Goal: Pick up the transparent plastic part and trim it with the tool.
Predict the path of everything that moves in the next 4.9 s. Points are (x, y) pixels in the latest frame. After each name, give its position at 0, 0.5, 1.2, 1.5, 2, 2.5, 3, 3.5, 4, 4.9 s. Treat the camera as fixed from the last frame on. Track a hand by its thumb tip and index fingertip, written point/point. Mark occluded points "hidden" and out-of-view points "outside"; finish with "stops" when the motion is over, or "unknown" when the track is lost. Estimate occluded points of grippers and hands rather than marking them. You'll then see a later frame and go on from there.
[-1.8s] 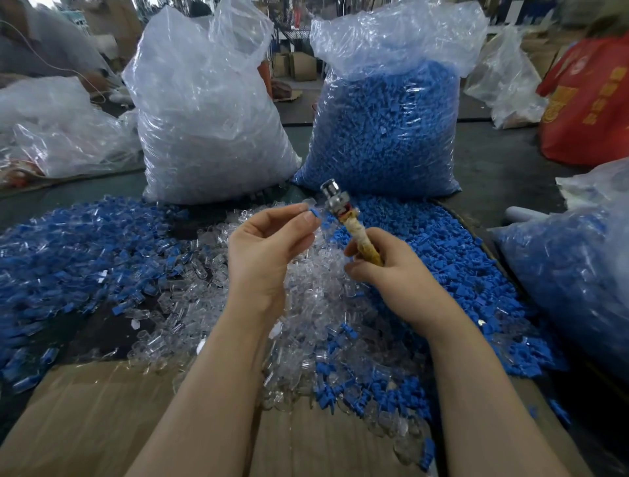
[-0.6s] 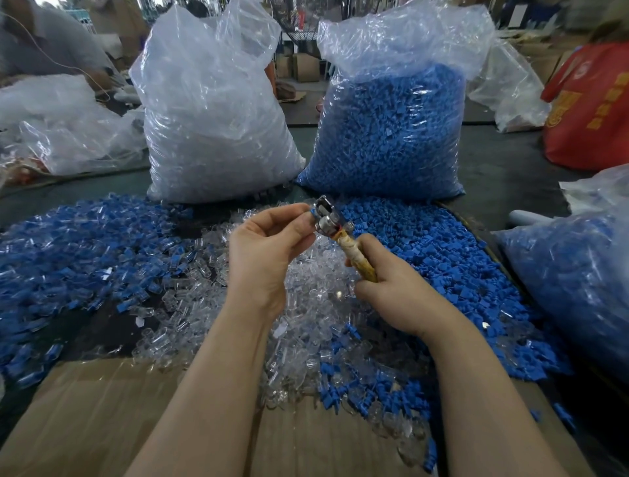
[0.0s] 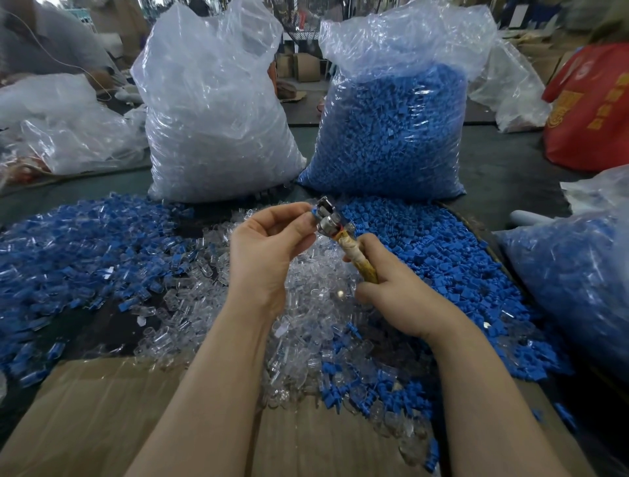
metal pliers with yellow taped handle: (344, 239) (347, 244) (343, 242) (356, 235) (384, 224) (341, 241) (347, 233) (382, 250) (378, 250) (376, 197)
small transparent plastic part: (316, 212) (317, 218) (311, 216) (215, 209) hidden hidden hidden hidden hidden hidden
small transparent plastic part: hidden hidden hidden hidden hidden hidden hidden hidden (302, 253) (326, 231)
left hand: (313, 220)/(310, 211) (314, 225)/(312, 213) (309, 221)/(307, 212) (220, 212)/(224, 208) (143, 238)/(168, 234) (346, 227)/(340, 248) (346, 237)/(338, 238) (301, 266)/(307, 256) (310, 249)/(307, 252) (324, 237)/(324, 222)
right hand: (351, 286)/(350, 264) (360, 287)/(349, 257) (356, 282)/(354, 261) (368, 264)/(372, 250) (390, 245)/(402, 255) (357, 273)/(363, 263) (371, 262)/(365, 237) (409, 278)/(419, 273) (409, 281)/(413, 281) (356, 232)/(362, 225)

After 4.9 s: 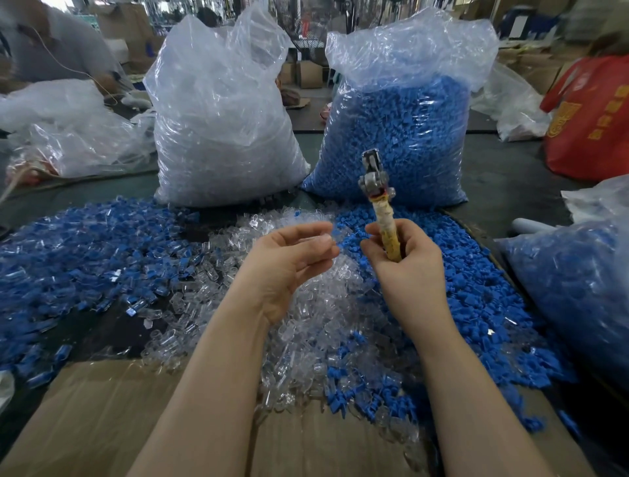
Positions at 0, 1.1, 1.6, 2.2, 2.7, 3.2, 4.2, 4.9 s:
metal pliers with yellow taped handle: (381, 205) (375, 202) (375, 204) (373, 203) (373, 203) (375, 203) (348, 241) (347, 245)
small transparent plastic part: (331, 237) (337, 240) (339, 241) (344, 238) (340, 237) (338, 231) (314, 212) (315, 216)
left hand: (330, 243)/(330, 228) (341, 251)/(337, 231) (343, 254)/(338, 237) (349, 247)/(346, 230) (345, 248)/(342, 228) (339, 245)/(338, 225) (318, 224)/(310, 204) (321, 225)/(313, 204)
right hand: (361, 239)/(367, 232) (345, 240)/(361, 227) (348, 240)/(364, 232) (349, 240)/(366, 233) (347, 240)/(363, 235) (353, 236)/(363, 235) (346, 283)/(358, 269) (366, 287)/(365, 272)

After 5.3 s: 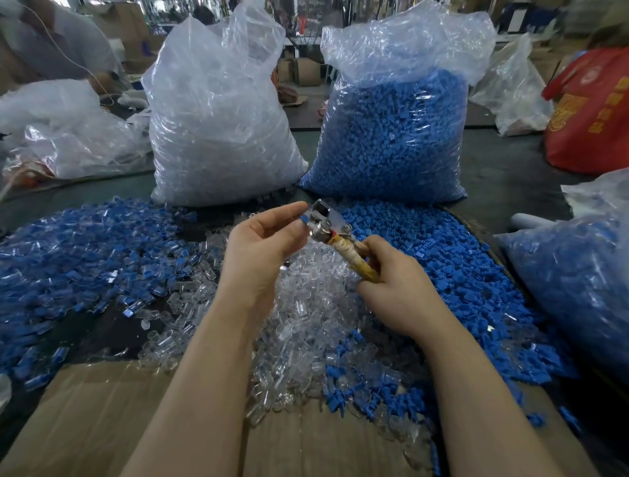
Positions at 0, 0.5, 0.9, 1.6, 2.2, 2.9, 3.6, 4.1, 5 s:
metal pliers with yellow taped handle: (341, 242) (373, 239) (379, 255) (378, 255) (391, 206) (367, 210) (370, 207) (370, 205) (350, 218)
small transparent plastic part: hidden hidden hidden (317, 255) (330, 234) (339, 237) (344, 236) (342, 234) (337, 237)
left hand: (303, 226)/(305, 209) (154, 257)/(170, 242) (282, 241)/(281, 229) (323, 255)/(321, 250) (330, 246)/(328, 227) (340, 244)/(337, 239) (344, 248)/(347, 230) (345, 248)/(345, 227) (337, 247)/(340, 234)
right hand: (359, 283)/(361, 270) (392, 262)/(400, 255) (401, 280)/(415, 271) (403, 277)/(412, 276) (375, 228)/(380, 243) (352, 238)/(361, 240) (354, 236)/(357, 242) (353, 236)/(356, 241) (348, 248)/(347, 246)

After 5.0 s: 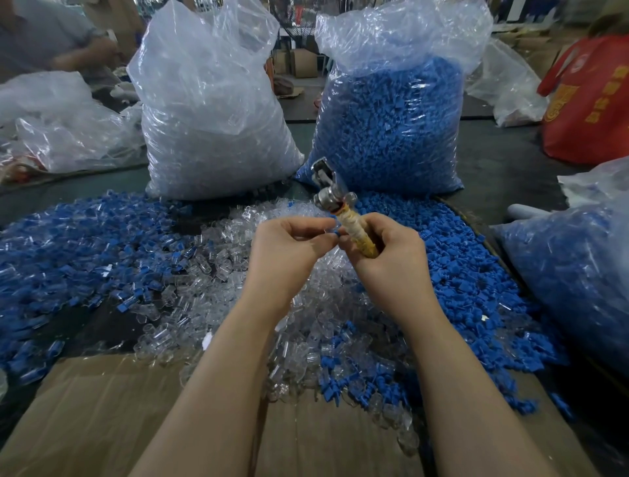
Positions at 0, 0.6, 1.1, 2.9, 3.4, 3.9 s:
metal pliers with yellow taped handle: (345, 209) (358, 223) (346, 238) (379, 245) (377, 250) (382, 229)
small transparent plastic part: (332, 229) (314, 212) (309, 212) hidden hidden hidden
left hand: (332, 239)/(335, 226) (320, 225)/(308, 203) (310, 221)/(295, 193) (165, 221)/(179, 215) (296, 258)/(304, 252) (302, 255)/(301, 251)
right hand: (343, 240)/(342, 238) (351, 264)/(354, 259) (346, 276)/(354, 263) (400, 268)/(410, 260) (404, 271)/(412, 269) (389, 252)/(404, 246)

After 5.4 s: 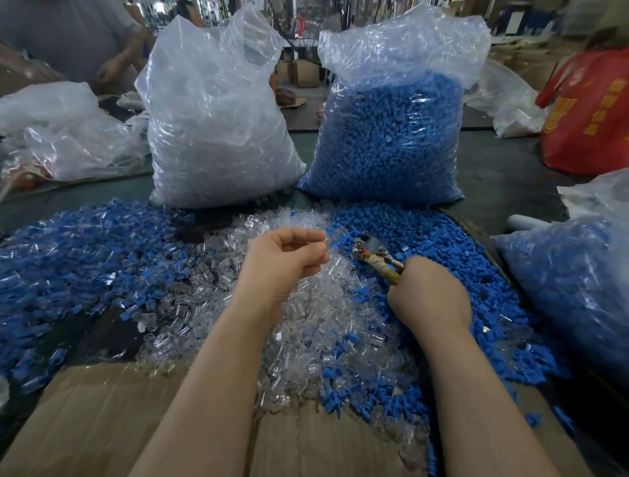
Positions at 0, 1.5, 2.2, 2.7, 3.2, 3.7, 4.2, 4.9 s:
metal pliers with yellow taped handle: (376, 260) (379, 207) (368, 211) (362, 214) (361, 218) (351, 243) (347, 249) (343, 249)
small transparent plastic part: (329, 239) (341, 238) (337, 232) (335, 230) (329, 230) (317, 222) (312, 223) (311, 224)
left hand: (323, 249)/(322, 239) (341, 250)/(341, 234) (342, 248)/(341, 231) (341, 245)/(340, 231) (331, 241)/(330, 224) (320, 231)/(308, 207) (315, 231)/(300, 203) (312, 235)/(313, 213)
right hand: (400, 281)/(406, 285) (356, 231)/(360, 239) (348, 235)/(356, 245) (344, 239)/(351, 245) (346, 243)/(349, 249) (342, 274)/(351, 270) (346, 280)/(351, 270) (355, 282)/(357, 274)

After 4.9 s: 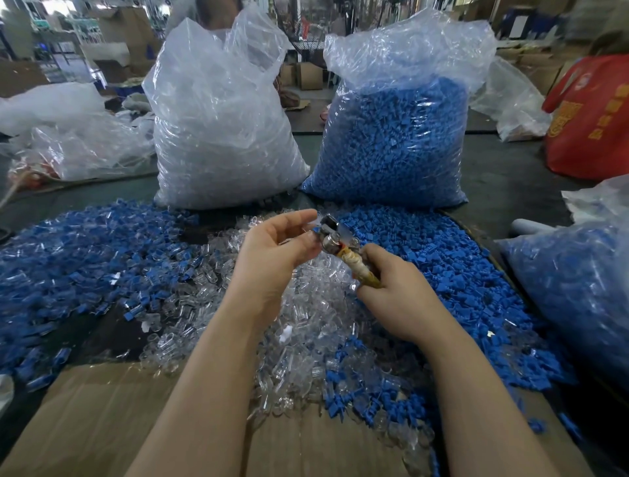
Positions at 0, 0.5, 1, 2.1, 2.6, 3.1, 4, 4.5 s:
metal pliers with yellow taped handle: (347, 252) (383, 249) (390, 264) (388, 236) (376, 218) (392, 209) (391, 210) (386, 210)
small transparent plastic part: (316, 226) (155, 257) hidden hidden hidden hidden hidden hidden
small transparent plastic part: hidden hidden hidden (325, 244) (325, 231) (340, 239) (349, 237) (347, 234)
left hand: (316, 238)/(318, 215) (148, 250)/(162, 238) (293, 247)/(289, 233) (331, 253)/(321, 241) (328, 242)/(318, 226) (345, 252)/(341, 231) (351, 252)/(354, 231) (345, 243)/(348, 232)
right hand: (359, 284)/(361, 277) (400, 267)/(402, 254) (410, 286)/(421, 273) (387, 253)/(397, 257) (359, 246)/(351, 238) (357, 236)/(367, 228) (358, 234)/(370, 230) (357, 235)/(369, 236)

